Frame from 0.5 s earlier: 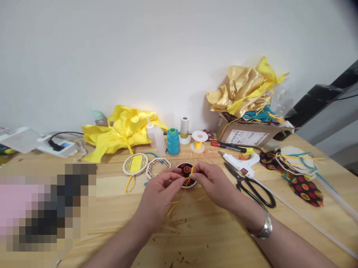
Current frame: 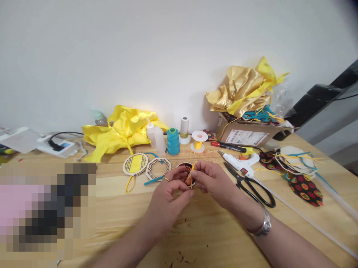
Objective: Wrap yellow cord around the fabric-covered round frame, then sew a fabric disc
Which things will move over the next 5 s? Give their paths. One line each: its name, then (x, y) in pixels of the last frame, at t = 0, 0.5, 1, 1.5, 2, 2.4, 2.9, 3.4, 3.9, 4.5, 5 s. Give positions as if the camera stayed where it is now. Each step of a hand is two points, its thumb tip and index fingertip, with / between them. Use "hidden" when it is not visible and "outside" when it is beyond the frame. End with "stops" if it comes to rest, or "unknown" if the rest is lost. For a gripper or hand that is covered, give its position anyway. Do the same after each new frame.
yellow cord: (191, 178) (189, 178) (189, 180) (187, 180) (181, 178) (181, 178) (184, 177) (186, 178) stops
left hand: (193, 190)/(196, 195) (190, 182)/(191, 179) (191, 183)/(193, 187) (188, 179)/(188, 187) (182, 174)/(182, 178) (181, 175)/(182, 179) (184, 176)/(184, 180) (185, 177)/(185, 182) (190, 179)/(190, 186) stops
right hand: (190, 172)/(194, 177) (190, 178)/(194, 183) (188, 182)/(193, 186) (189, 178)/(187, 182) (187, 195)/(184, 199) (186, 204)/(179, 202) (189, 166)/(187, 174) (184, 164)/(181, 175) (189, 169)/(182, 182) (186, 176)/(188, 182) (186, 175)/(189, 184)

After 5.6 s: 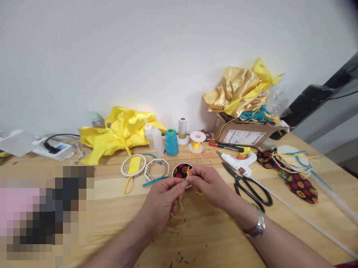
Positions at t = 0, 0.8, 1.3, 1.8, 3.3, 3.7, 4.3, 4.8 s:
yellow cord: (187, 179) (186, 180) (188, 178) (188, 179) (188, 181) (183, 178) (178, 179) (184, 180)
left hand: (188, 181)/(190, 186) (186, 183)/(185, 193) (184, 181)/(186, 188) (192, 194)/(192, 203) (189, 184)/(191, 189) (184, 178)/(185, 182) (178, 175)/(179, 179) (184, 181)/(185, 183)
right hand: (188, 178)/(191, 185) (187, 182)/(189, 186) (193, 172)/(194, 178) (187, 175)/(192, 183) (187, 183)/(191, 187) (190, 175)/(191, 183) (181, 212)/(182, 216) (185, 175)/(186, 181)

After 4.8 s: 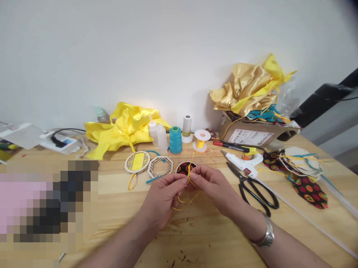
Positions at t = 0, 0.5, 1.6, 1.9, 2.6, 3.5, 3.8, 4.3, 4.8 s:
left hand: (188, 179)/(189, 182) (192, 182)/(194, 185) (193, 182)/(195, 188) (190, 179)/(193, 181) (196, 195)/(203, 198) (194, 184)/(195, 188) (194, 185)/(194, 190) (187, 175)/(188, 178) (184, 174)/(184, 175)
right hand: (189, 173)/(190, 179) (190, 176)/(196, 182) (193, 180)/(197, 186) (196, 174)/(199, 180) (194, 173)/(198, 179) (192, 181)/(197, 186) (192, 183)/(197, 189) (193, 176)/(194, 184) (187, 202)/(183, 201)

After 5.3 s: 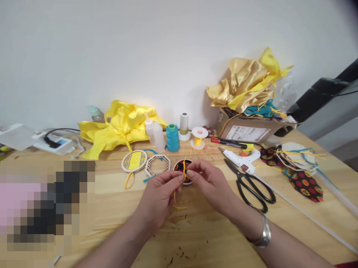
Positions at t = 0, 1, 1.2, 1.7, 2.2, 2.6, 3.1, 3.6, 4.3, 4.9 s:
yellow cord: (185, 175) (190, 178) (189, 177) (190, 176) (193, 175) (191, 176) (189, 176) (189, 178) stops
left hand: (186, 175)/(187, 176) (191, 180)/(193, 187) (191, 179)/(193, 186) (189, 177)/(192, 178) (192, 186)/(196, 190) (194, 190)/(197, 196) (191, 181)/(194, 181) (190, 182)/(191, 186) (186, 177)/(188, 181) (187, 178)/(189, 182)
right hand: (189, 172)/(188, 172) (189, 173)/(193, 180) (189, 176)/(190, 182) (192, 174)/(194, 179) (193, 170)/(196, 177) (190, 174)/(195, 181) (191, 177)/(193, 182) (189, 179)/(192, 183) (190, 175)/(187, 178) (188, 178)/(192, 187)

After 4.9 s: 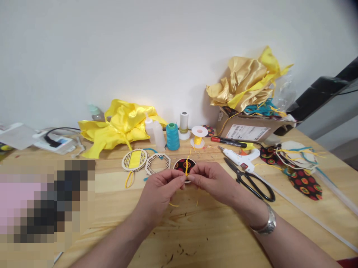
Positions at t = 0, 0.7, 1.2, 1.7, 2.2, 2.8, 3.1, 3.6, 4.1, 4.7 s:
left hand: (187, 176)/(188, 180) (185, 173)/(186, 176) (180, 170)/(180, 174) (186, 174)/(187, 178) (190, 178)/(192, 182) (189, 178)/(191, 183) (190, 180)/(192, 186) (186, 177)/(189, 182) (193, 187)/(198, 192) (190, 181)/(194, 181)
right hand: (187, 177)/(191, 185) (190, 172)/(193, 179) (184, 201)/(181, 206) (184, 172)/(185, 177) (187, 172)/(194, 180) (188, 177)/(190, 179) (189, 178)/(193, 182) (195, 169)/(194, 173) (189, 173)/(194, 178) (190, 177)/(192, 181)

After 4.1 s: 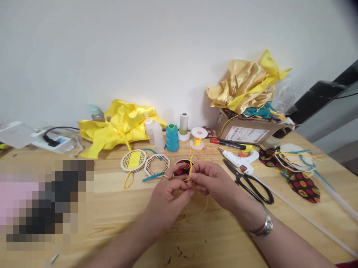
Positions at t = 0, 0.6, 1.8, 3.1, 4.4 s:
left hand: (192, 188)/(197, 194) (190, 182)/(194, 183) (183, 173)/(184, 176) (189, 180)/(192, 181) (186, 175)/(189, 179)
right hand: (189, 175)/(193, 179) (190, 179)/(191, 182) (187, 179)/(188, 185) (186, 175)/(194, 182) (194, 171)/(194, 177)

